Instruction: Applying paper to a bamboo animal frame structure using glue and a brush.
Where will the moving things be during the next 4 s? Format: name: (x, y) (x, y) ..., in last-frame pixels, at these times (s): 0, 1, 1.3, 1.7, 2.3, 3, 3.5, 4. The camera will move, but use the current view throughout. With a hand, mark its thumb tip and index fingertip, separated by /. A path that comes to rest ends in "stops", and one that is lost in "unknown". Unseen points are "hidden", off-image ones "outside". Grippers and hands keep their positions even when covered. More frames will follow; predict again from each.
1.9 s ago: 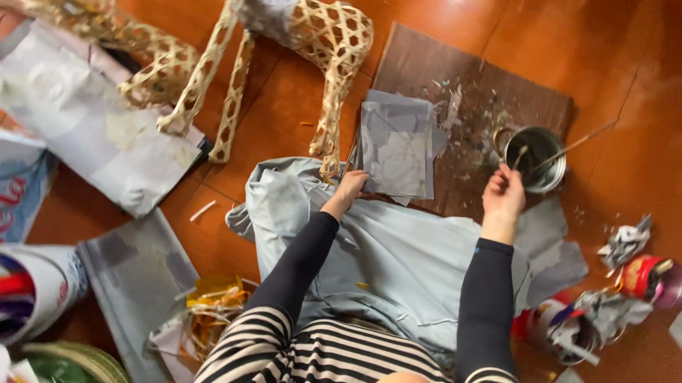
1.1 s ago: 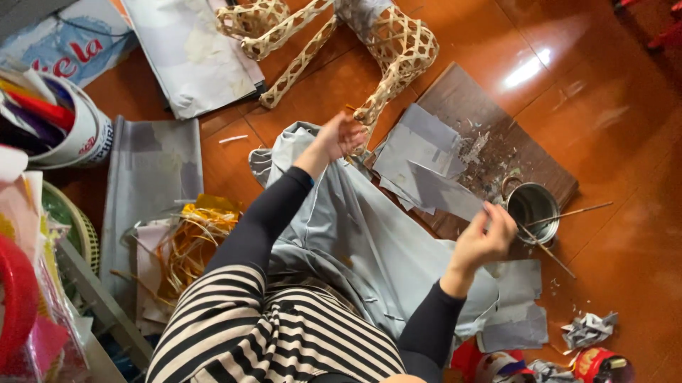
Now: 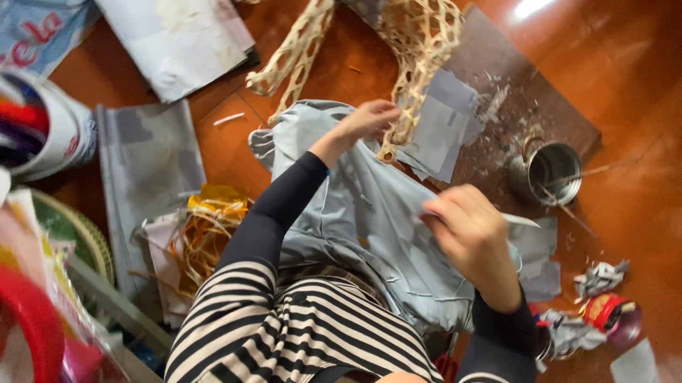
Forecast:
woven bamboo animal frame: (400, 19) (407, 40) (399, 39) (399, 39) (399, 39) (401, 52) (395, 50) (401, 70)
grey patterned paper sheet: (469, 218) (415, 118) (411, 118) (408, 120) (410, 113) (409, 107) (438, 81) (427, 110)
left hand: (399, 112)/(401, 112) (394, 106)/(394, 112) (395, 108)/(395, 117) (393, 112)/(393, 121) (391, 106)/(391, 115) (397, 86)/(395, 69) (437, 108)/(423, 69) (437, 106)/(430, 84)
right hand: (428, 217)/(429, 206) (461, 54)/(472, 64) (454, 51)/(474, 71) (458, 56)/(467, 66) (429, 83)/(479, 75) (423, 92)/(445, 88) (458, 99)/(428, 89) (488, 134)/(459, 130)

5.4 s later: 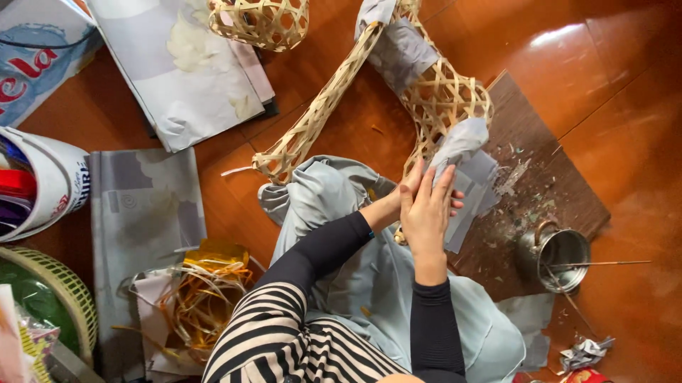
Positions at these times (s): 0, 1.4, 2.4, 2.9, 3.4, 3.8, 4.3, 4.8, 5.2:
woven bamboo animal frame: (422, 77) outside stops
wooden-handled glue brush: (568, 298) (568, 298) (568, 298) (551, 261) (561, 258) (496, 243) (477, 171) (448, 231) (447, 230)
grey patterned paper sheet: (452, 154) (420, 92) stops
grey patterned paper sheet: (469, 197) (419, 164) (437, 166) (443, 166) (435, 166) stops
left hand: (423, 158)/(457, 170) (381, 183)/(378, 189) (386, 184)/(386, 167) (396, 181)/(391, 163) (389, 180)/(391, 175) (391, 182)/(394, 173) (391, 178)/(396, 178) stops
right hand: (402, 185)/(434, 166) (391, 184)/(400, 169) (440, 200)/(463, 185) (528, 268)/(544, 263) (511, 258)/(511, 251) (464, 255)/(463, 243) (425, 186)/(429, 171) (409, 258)/(411, 240) (413, 254)/(412, 236)

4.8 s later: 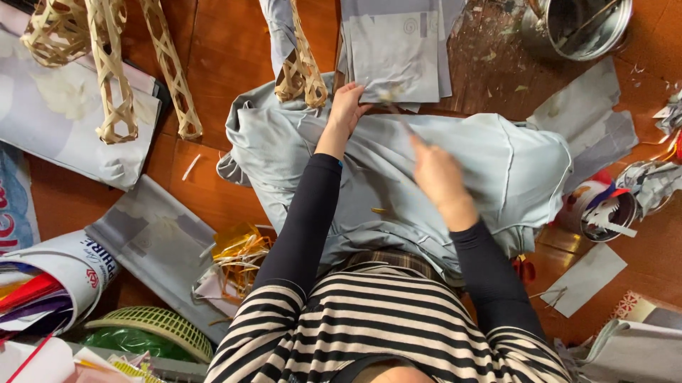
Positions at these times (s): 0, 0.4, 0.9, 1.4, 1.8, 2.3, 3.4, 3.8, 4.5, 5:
woven bamboo animal frame: (155, 21) (155, 21) (155, 21) (155, 21) (155, 21) (155, 21) outside outside outside outside
wooden-handled glue brush: (401, 119) (399, 118) (379, 10) (493, 5) outside (570, 59) stops
grey patterned paper sheet: (279, 32) (279, 32) (279, 32) (279, 32) (279, 32) (279, 32) outside outside outside outside
grey patterned paper sheet: (392, 45) (393, 42) (392, 38) (397, 26) (378, 10) (347, 42) (461, 86) (484, 98) (346, 196) (306, 65)
left hand: (362, 84)/(367, 84) (361, 88)/(367, 84) (360, 88)/(366, 86) (369, 75)/(373, 70) (353, 65)/(359, 66) (330, 93)/(340, 91) outside outside (356, 62)/(332, 25) outside
right hand: (420, 158)/(410, 139) (424, 151)/(413, 133) (402, 43)/(395, 28) (501, 42)/(497, 34) outside (390, 67)/(386, 62) (523, 128)/(528, 119) (521, 162)/(529, 156) (379, 192)/(367, 189) outside

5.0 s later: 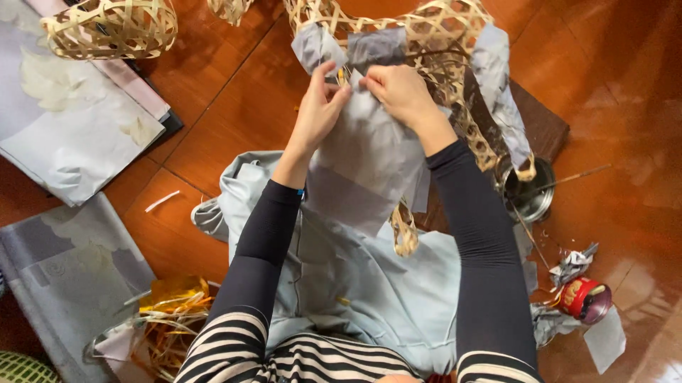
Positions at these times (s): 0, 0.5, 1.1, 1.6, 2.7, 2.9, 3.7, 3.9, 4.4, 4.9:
woven bamboo animal frame: (405, 43) (405, 43) (405, 43) (396, 30) (404, 34) (401, 38) outside (444, 27) (338, 4) outside
grey patterned paper sheet: (499, 94) (499, 94) (499, 94) (484, 76) (493, 69) (485, 74) outside (302, 3) (264, 27) (241, 37)
grey patterned paper sheet: (364, 160) (374, 128) (362, 133) (357, 127) (345, 109) (343, 105) (511, 71) (430, 96) (372, 62) (348, 70)
grey patterned paper sheet: (404, 137) (404, 137) (404, 137) (404, 137) (404, 137) (404, 137) (404, 137) (404, 137) (404, 137) (385, 137)
left hand: (348, 88)/(334, 63) (337, 70)/(340, 33) (349, 71)/(344, 37) (349, 73)/(315, 43) (341, 72)/(303, 42) (335, 74)/(303, 46) (328, 100)/(386, 84) (370, 171)/(411, 130) (390, 97)/(390, 81) (339, 106)/(343, 109)
right hand: (362, 83)/(367, 88) (343, 26)/(355, 28) (348, 106)/(351, 81) (339, 96)/(342, 79) (347, 115)/(351, 84) (335, 144)/(333, 102) (467, 63)/(490, 23) (446, 50)/(456, 54) (381, 130)/(406, 107) (361, 160)/(368, 140)

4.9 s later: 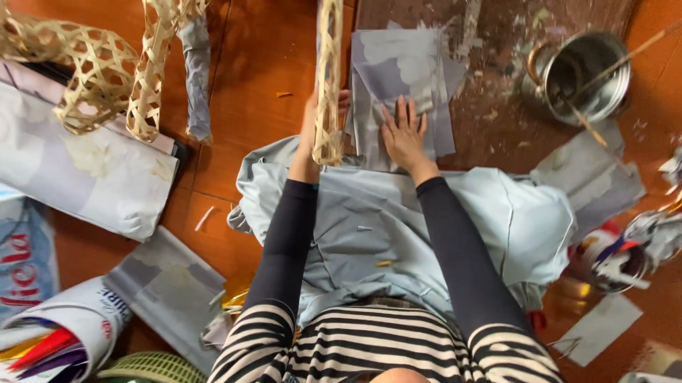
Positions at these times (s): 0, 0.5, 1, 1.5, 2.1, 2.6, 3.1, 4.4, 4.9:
woven bamboo animal frame: (234, 5) outside stops
wooden-handled glue brush: (582, 119) (582, 119) (560, 123) (552, 123) (379, 92) (415, 183) (414, 135) (559, 119) (588, 111)
grey patterned paper sheet: (196, 74) (197, 95) stops
grey patterned paper sheet: (324, 44) (320, 59) stops
grey patterned paper sheet: (396, 94) (416, 111) (401, 104) (398, 100) (395, 106) (394, 122) (392, 114) (399, 119) (380, 126)
left hand: (328, 86)/(340, 84) (359, 140)/(358, 138) (357, 139)/(355, 138) (367, 149)/(366, 135) (362, 135)/(369, 134) (360, 134)/(365, 134) (360, 137)/(364, 136) (373, 148)/(374, 150) (382, 128)/(388, 134)
right hand: (383, 127)/(384, 103) (431, 113)/(444, 79) (534, 140)/(532, 139) (540, 145)/(528, 135) (396, 116)/(390, 103) (436, 211)/(424, 192) (422, 167)/(416, 150) (559, 124)/(544, 120) (393, 163)/(394, 146)

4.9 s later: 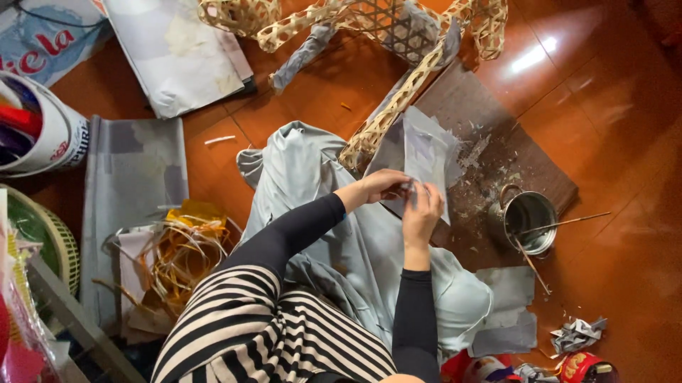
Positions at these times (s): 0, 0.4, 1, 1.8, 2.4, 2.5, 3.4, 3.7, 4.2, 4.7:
woven bamboo animal frame: (382, 23) (368, 24) (361, 25) (367, 43) stops
grey patterned paper sheet: (302, 57) (287, 59) (285, 83) (297, 105) stops
grey patterned paper sheet: (389, 98) (382, 87) (384, 92) (401, 81) hidden hidden hidden hidden hidden hidden
grey patterned paper sheet: (424, 157) (411, 177) (422, 203) (412, 133) (401, 93) (400, 96) (399, 95) (396, 94) (394, 125) (398, 131)
left hand: (406, 176)/(407, 183) (340, 108)/(358, 119) (400, 126)/(400, 123) (375, 119)/(374, 119) (376, 63)/(376, 65) (375, 72)/(375, 75) (374, 86)/(372, 90) (376, 65)/(370, 58) (432, 77)/(422, 72) (430, 85)/(422, 89)
right hand: (410, 195)/(421, 181) (452, 203)/(453, 199) (443, 240)/(437, 223) (465, 82)/(466, 75) (454, 31)/(460, 22) (444, 27)/(456, 22) (417, 57)/(441, 43) (418, 60)/(454, 45) (429, 122)/(419, 123) (426, 131)/(407, 117)

